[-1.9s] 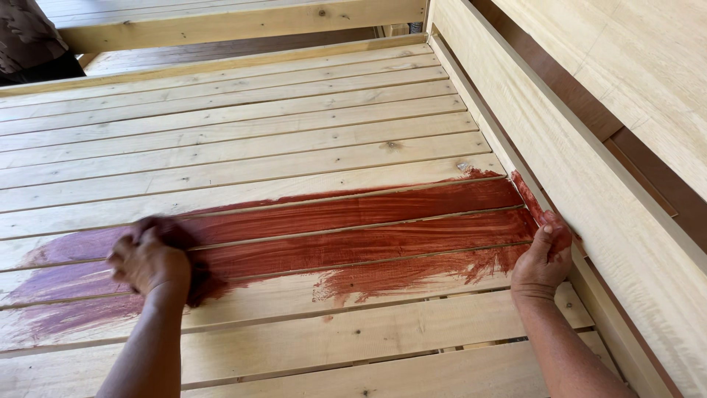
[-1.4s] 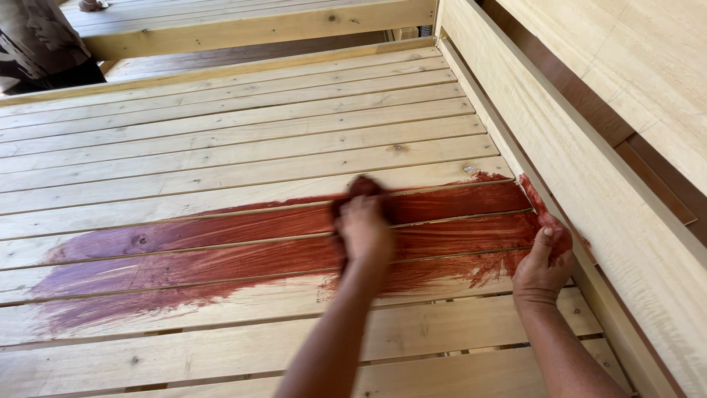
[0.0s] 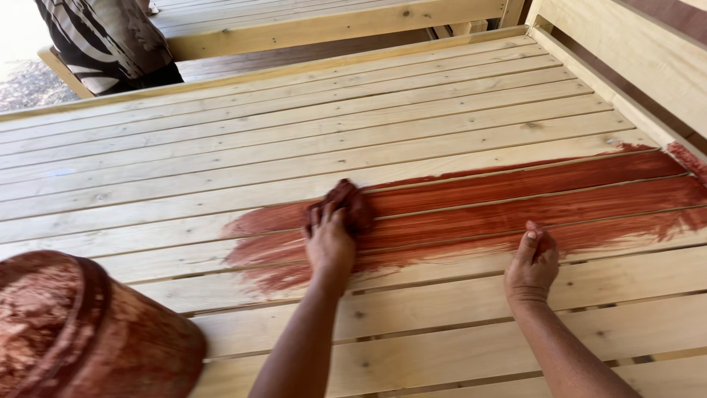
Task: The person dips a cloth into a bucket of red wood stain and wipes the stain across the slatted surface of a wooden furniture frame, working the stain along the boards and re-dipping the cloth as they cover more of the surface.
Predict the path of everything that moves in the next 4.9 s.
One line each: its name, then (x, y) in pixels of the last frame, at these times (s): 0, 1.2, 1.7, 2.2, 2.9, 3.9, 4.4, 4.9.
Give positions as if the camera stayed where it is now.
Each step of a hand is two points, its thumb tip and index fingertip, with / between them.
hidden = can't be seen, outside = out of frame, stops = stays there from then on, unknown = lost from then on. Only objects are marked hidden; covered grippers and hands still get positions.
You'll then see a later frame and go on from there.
red-stained cloth: (346, 207) (354, 207) (331, 200) (345, 214) (253, 237) stops
red plastic stain bucket: (88, 332) (88, 332) (88, 332) (88, 332) (195, 302) (267, 269) (378, 254) outside
left hand: (340, 229)/(342, 208) (342, 225)/(344, 207) (347, 225)/(338, 207) (335, 231)/(341, 213) (307, 274)/(279, 239) outside/(225, 376) (295, 356)/(305, 316) (417, 295)/(411, 240)
right hand: (531, 230)/(530, 226) (522, 228)/(517, 225) (518, 229)/(510, 225) (529, 228)/(523, 227) (288, 221)/(277, 218) (252, 248)/(251, 236) (432, 240)/(436, 230) outside

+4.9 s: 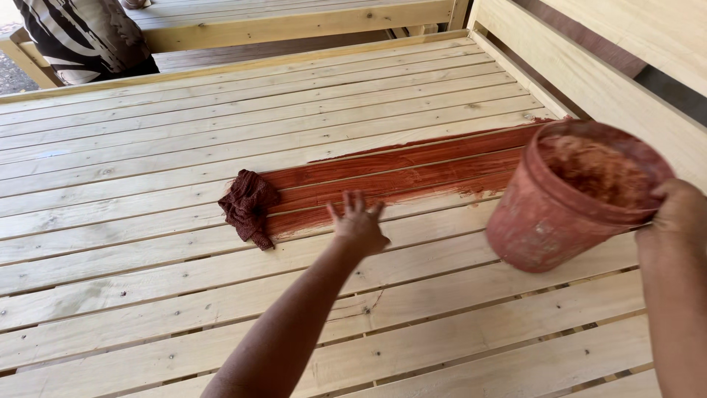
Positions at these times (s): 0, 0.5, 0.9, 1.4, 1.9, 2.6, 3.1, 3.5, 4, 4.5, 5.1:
red-stained cloth: (249, 205) (260, 195) (240, 201) (60, 239) (140, 219) (287, 185) (191, 197) (80, 219) outside (64, 219) (28, 230)
red plastic stain bucket: (574, 197) (511, 197) hidden hidden hidden hidden hidden hidden hidden hidden hidden
left hand: (388, 242)/(381, 201) (293, 209)/(276, 183) (253, 216)/(264, 201) (73, 255)/(72, 232) (173, 226)/(162, 214) (306, 201)/(318, 185) (219, 209)/(230, 194) (113, 232)/(120, 211) outside (108, 228)/(110, 215) (42, 246)/(51, 229)
right hand: (655, 182)/(669, 170) (569, 181)/(588, 168) (348, 216)/(359, 203) (326, 231)/(337, 229) (306, 226)/(316, 222) (305, 232)/(312, 226) (258, 233)/(270, 226) (171, 238)/(184, 232) (164, 240)/(178, 236) (154, 237)/(170, 234) (161, 239)/(172, 236)

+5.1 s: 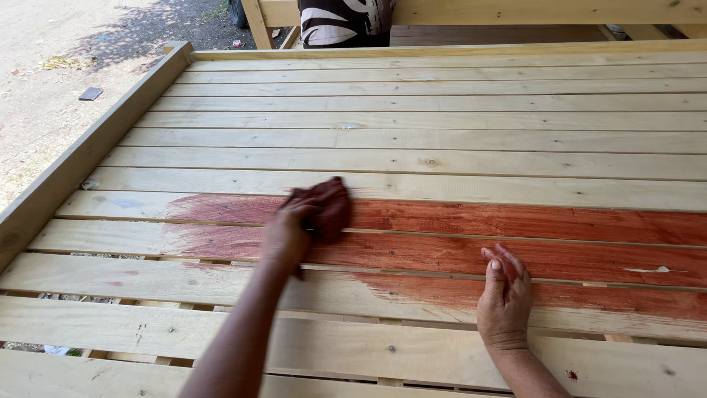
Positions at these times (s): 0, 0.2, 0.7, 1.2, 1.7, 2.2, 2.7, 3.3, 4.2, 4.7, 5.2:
red-stained cloth: (325, 208) (213, 217) (436, 249) (352, 229) (369, 211) (476, 221) (324, 203) (316, 204) (206, 222) (230, 236) (177, 232)
left hand: (308, 224)/(318, 206) (197, 237)/(206, 211) (422, 268)/(441, 250) (329, 243)/(344, 225) (359, 227)/(374, 207) (456, 231)/(473, 213) (317, 191)/(318, 189) (351, 230)/(337, 194) (262, 238)/(224, 211) (275, 250)/(250, 225) (205, 241)/(184, 220)
right hand: (495, 261)/(484, 254) (495, 260)/(483, 254) (516, 264)/(508, 244) (514, 265)/(515, 246) (514, 267)/(507, 247) (514, 270)/(514, 248) (504, 263)/(506, 245) (502, 262)/(506, 246) (497, 255)/(496, 239) (340, 261)/(344, 232) (342, 274)/(347, 244)

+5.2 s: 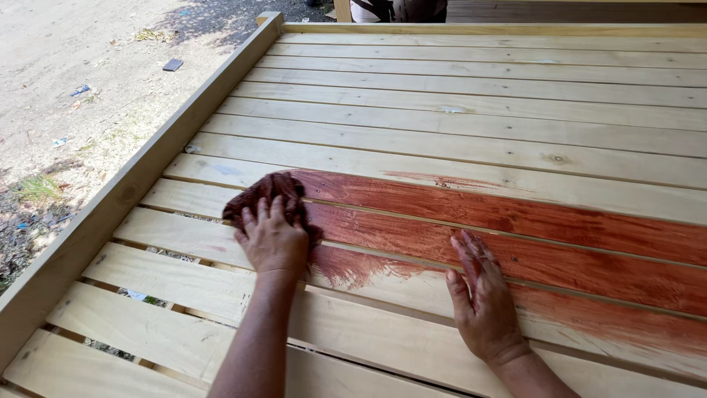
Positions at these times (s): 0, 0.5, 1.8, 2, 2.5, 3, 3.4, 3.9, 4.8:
red-stained cloth: (268, 203) (171, 188) (200, 156) (198, 154) (169, 179) (281, 170) (197, 150) (207, 151) (259, 164)
left hand: (294, 216)/(274, 193) (188, 196)/(163, 179) (208, 163)/(196, 151) (201, 169)/(190, 159) (171, 189)/(163, 188) (285, 201)/(286, 172) (197, 165)/(189, 154) (218, 153)/(203, 145) (267, 190)/(268, 169)
right hand: (450, 272)/(456, 239) (453, 283)/(459, 248) (370, 263)/(379, 231) (374, 265)/(382, 232) (363, 266)/(375, 232) (361, 267)/(374, 234) (371, 271)/(383, 237) (367, 274)/(380, 241) (377, 254)/(385, 222)

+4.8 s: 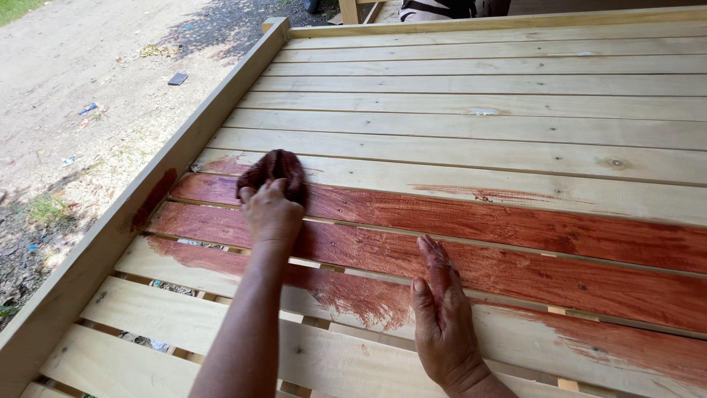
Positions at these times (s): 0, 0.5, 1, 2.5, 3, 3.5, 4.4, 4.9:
red-stained cloth: (274, 177) (408, 202) (187, 190) (588, 240) (542, 236) (275, 203) (203, 192) (286, 199)
left hand: (284, 205)/(284, 182) (406, 236)/(408, 209) (175, 218)/(168, 200) (636, 307)/(610, 265) (564, 271)/(541, 249) (270, 225)/(268, 208) (221, 221)/(209, 200) (314, 222)/(301, 201)
right hand: (420, 280)/(424, 241) (427, 275)/(438, 232) (434, 279)/(440, 237) outside (600, 279)/(603, 240) (530, 287)/(534, 245) (546, 294)/(541, 254) (540, 278)/(533, 243)

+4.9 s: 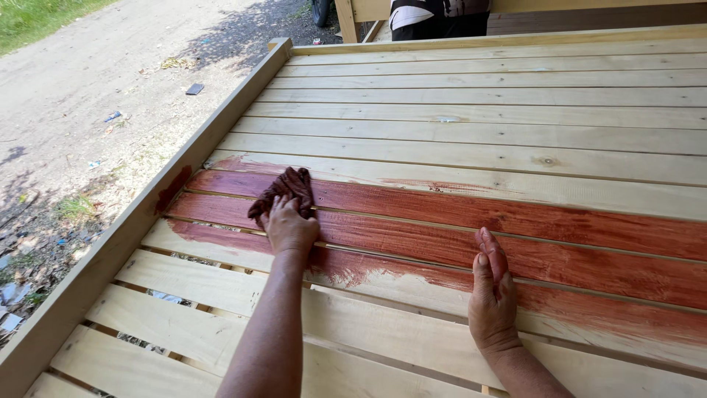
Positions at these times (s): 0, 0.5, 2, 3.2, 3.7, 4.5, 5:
red-stained cloth: (285, 195) (379, 201) outside outside (670, 237) (590, 255) (607, 265)
left hand: (309, 215)/(298, 197) (407, 233)/(392, 212) outside outside (656, 274)/(653, 246) (647, 260)/(664, 217) (687, 281)/(690, 263)
right hand: (485, 257)/(484, 230) (609, 252)/(599, 230) outside outside outside outside outside

